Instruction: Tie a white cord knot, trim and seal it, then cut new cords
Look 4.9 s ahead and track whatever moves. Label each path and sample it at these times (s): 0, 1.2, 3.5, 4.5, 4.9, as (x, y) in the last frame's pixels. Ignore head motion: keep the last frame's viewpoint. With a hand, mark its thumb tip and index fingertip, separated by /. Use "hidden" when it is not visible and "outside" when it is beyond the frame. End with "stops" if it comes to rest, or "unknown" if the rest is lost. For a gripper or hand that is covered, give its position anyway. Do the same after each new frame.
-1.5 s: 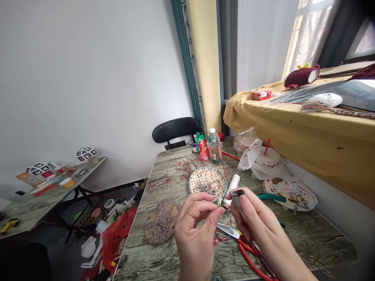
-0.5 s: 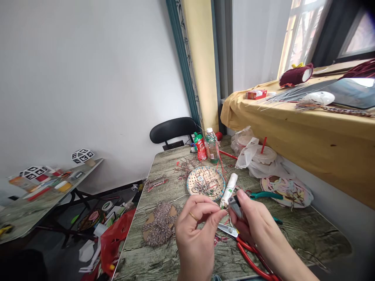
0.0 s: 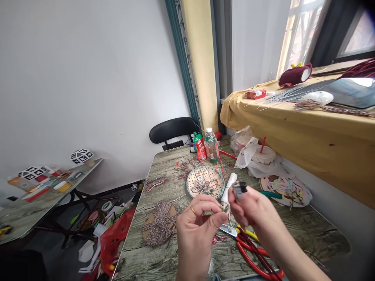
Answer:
small white knotted cord ring: (226, 208) (218, 200) hidden (200, 193) (199, 194)
left hand: (226, 212)/(223, 213) (222, 203)/(225, 209) unknown
right hand: (236, 190)/(233, 206) (221, 198)/(225, 212) (232, 178)/(232, 179) (230, 192)/(219, 191) (229, 191)/(222, 189)

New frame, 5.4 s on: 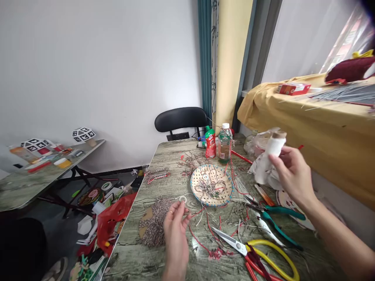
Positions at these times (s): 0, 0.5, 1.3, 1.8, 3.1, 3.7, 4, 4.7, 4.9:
small white knotted cord ring: (182, 200) (187, 201) (180, 181) hidden (156, 168) (166, 171) (176, 174) (201, 178) (207, 179)
spool of white cord: (272, 152) (258, 190) (247, 187) (253, 189) (253, 189) (253, 189) (253, 189) (255, 178) (255, 189)
left hand: (185, 204)/(182, 203) (189, 201)/(188, 204) (185, 184)/(181, 181) unknown
right hand: (271, 157)/(272, 150) (248, 180)/(250, 182) (230, 184)/(229, 185) (183, 193)/(183, 188) (241, 225)/(237, 221) (261, 220)/(259, 222) (254, 209)/(253, 213) (254, 182)/(257, 184) (253, 183)/(248, 193)

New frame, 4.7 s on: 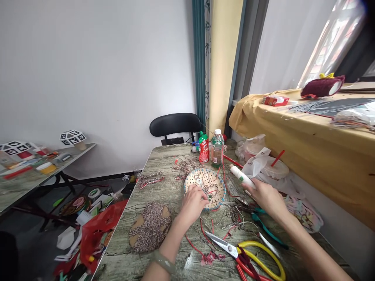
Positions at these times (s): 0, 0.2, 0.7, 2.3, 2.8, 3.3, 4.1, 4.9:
spool of white cord: (245, 180) (244, 191) (198, 211) (107, 240) (94, 220) (145, 199) (167, 184) (169, 176)
left hand: (208, 198)/(206, 199) (207, 189)/(208, 191) (192, 193)/(197, 197) (125, 233)/(128, 224) (101, 203)/(103, 197) (158, 182)/(155, 177) (187, 173)/(185, 169) (172, 157)/(171, 157)
right hand: (244, 185)/(247, 187) (242, 185)/(238, 195) (217, 228)/(221, 248) unknown

